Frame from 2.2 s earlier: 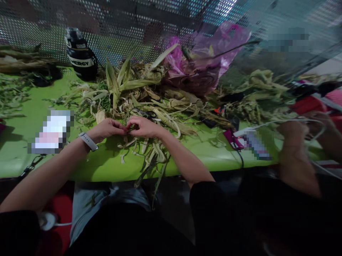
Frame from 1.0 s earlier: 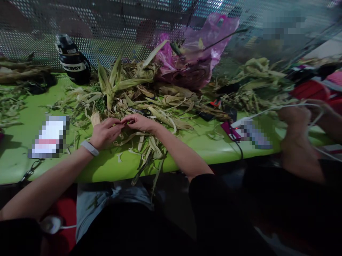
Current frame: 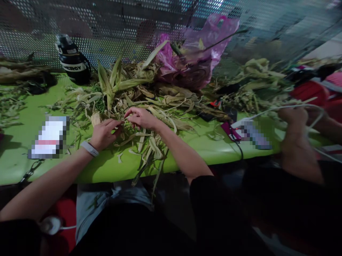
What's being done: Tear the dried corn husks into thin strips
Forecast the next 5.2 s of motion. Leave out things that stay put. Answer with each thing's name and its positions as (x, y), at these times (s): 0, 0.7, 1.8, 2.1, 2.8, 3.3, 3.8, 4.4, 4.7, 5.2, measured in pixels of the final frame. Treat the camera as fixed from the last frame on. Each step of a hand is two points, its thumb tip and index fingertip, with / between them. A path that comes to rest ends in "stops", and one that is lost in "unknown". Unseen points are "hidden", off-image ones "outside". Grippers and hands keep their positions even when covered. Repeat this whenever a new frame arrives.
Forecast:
small pale corn husk bundle: (123, 123) (125, 127) (125, 123) (123, 126) (122, 127) (125, 128) (121, 126) (122, 130) stops
left hand: (120, 129)/(123, 125) (121, 131)/(125, 128) (121, 128)/(121, 126) (123, 127)/(120, 131) (123, 131)/(120, 133) (124, 133)/(126, 132) (123, 128)/(117, 134) (120, 133)/(125, 131) (125, 139)/(127, 136) (124, 132)/(125, 132)
right hand: (129, 121)/(126, 119) (127, 127)/(126, 127) (129, 117)/(130, 118) (123, 125)/(126, 126) (125, 128)/(128, 130) (124, 120)/(127, 122) (121, 123)/(126, 124) (122, 126)/(126, 126) (123, 132)/(126, 132) (124, 134)/(125, 134)

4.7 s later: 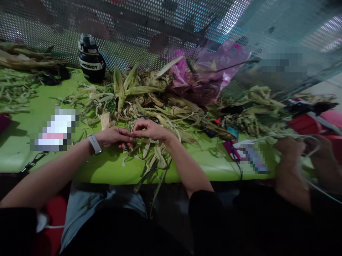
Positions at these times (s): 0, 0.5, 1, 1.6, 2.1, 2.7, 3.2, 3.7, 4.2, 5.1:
small pale corn husk bundle: (133, 135) (132, 133) (132, 133) (128, 129) (126, 122) (126, 122) (112, 107) (124, 119) (116, 109) (112, 108)
black-handled scissors: (147, 119) (147, 119) (147, 119) (147, 119) (147, 119) (147, 119) (147, 119) (147, 119) (147, 119) (154, 120)
left hand: (134, 141)/(135, 140) (133, 135)/(134, 135) (132, 134)/(132, 132) (127, 132)/(126, 132) (129, 125)/(126, 123) (126, 129)/(129, 125) (117, 109)/(114, 105) (131, 127)/(129, 119) (122, 114)/(118, 107) (118, 112)/(110, 105)
right hand: (133, 134)/(135, 135) (133, 136)/(133, 136) (137, 135)/(135, 136) (142, 133)/(143, 130) (145, 122)/(148, 125) (139, 115)/(143, 119) (145, 107)/(147, 113) (144, 87)/(141, 95) (158, 93)/(157, 98) (161, 124)/(161, 121)

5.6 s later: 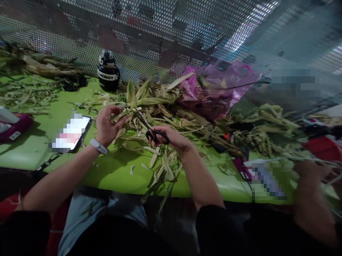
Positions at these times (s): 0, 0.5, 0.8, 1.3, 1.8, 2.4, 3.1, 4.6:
left hand: (128, 117)/(121, 112) (126, 116)/(118, 111) (127, 116)/(118, 111) (129, 118)/(120, 113) (126, 116)/(120, 113) (127, 118)/(121, 115) (127, 114)/(123, 113) (133, 121)/(128, 119)
right hand: (154, 139)/(151, 140) (151, 136)/(148, 140) (151, 136)/(146, 140) (148, 135)/(144, 140) (152, 133)/(145, 140) (145, 134)/(146, 139) (153, 128)/(150, 136) (147, 135)/(154, 131)

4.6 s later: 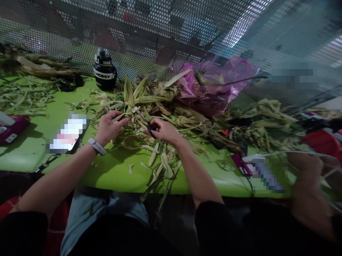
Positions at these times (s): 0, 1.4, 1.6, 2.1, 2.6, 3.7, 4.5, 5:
small pale corn husk bundle: (125, 115) (125, 118) (125, 118) (125, 118) (123, 117) (111, 108) (117, 111) (117, 112)
left hand: (130, 120)/(125, 118) (132, 122)/(127, 122) (132, 123)/(127, 122) (133, 123)/(127, 123) (132, 122)/(127, 122) (120, 112)/(117, 105) (123, 116)/(122, 106) (125, 119)/(124, 108)
right hand: (145, 133)/(152, 130) (143, 133)/(150, 131) (143, 133)/(150, 132) (143, 131)/(151, 133) (143, 131)/(153, 132) (148, 128)/(148, 137) (147, 124)/(145, 137) (147, 123)/(144, 135)

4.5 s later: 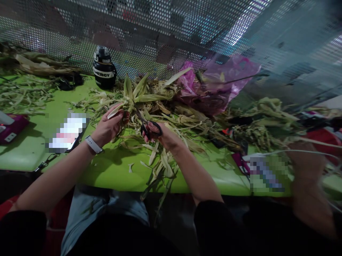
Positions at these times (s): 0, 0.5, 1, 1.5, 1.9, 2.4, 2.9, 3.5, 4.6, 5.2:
black-handled scissors: (146, 125) (145, 124) (146, 124) (140, 128) (133, 134) (133, 134) (136, 132) (136, 134) (137, 132) (136, 130)
right hand: (147, 123)/(144, 136) (146, 122)/(144, 134) (143, 124)/(146, 132) (141, 130)/(141, 137) (130, 139)/(135, 143) (128, 139)/(135, 143) (131, 139)/(139, 143) (128, 140)/(138, 143) (131, 137)/(140, 141) (134, 132)/(137, 142)

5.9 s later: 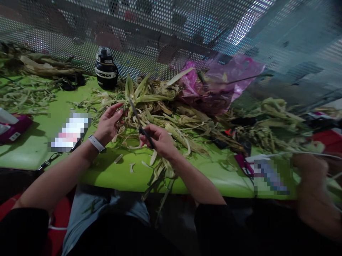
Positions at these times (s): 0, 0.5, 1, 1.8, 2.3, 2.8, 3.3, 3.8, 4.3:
small pale corn husk bundle: (121, 110) (123, 109) (125, 111) (170, 106) (137, 122) (136, 125) (138, 121) (140, 128) (140, 126)
black-handled scissors: (142, 128) (155, 120) (153, 126) (157, 127) hidden hidden hidden hidden hidden
left hand: (122, 112)/(122, 105) (124, 112)/(122, 107) (129, 118)/(126, 109) (128, 116)/(129, 114) (139, 127)/(138, 119) (136, 127)/(136, 122) (135, 126)/(134, 120) (139, 133)/(139, 129) (139, 131)/(138, 127)
right hand: (137, 139)/(143, 138) (152, 123)/(157, 124) (153, 122)/(154, 123) (161, 110)/(164, 106) (134, 135)/(136, 113) (132, 138)/(133, 117) (147, 118)/(145, 121) (141, 128)/(146, 135) (140, 127)/(145, 135)

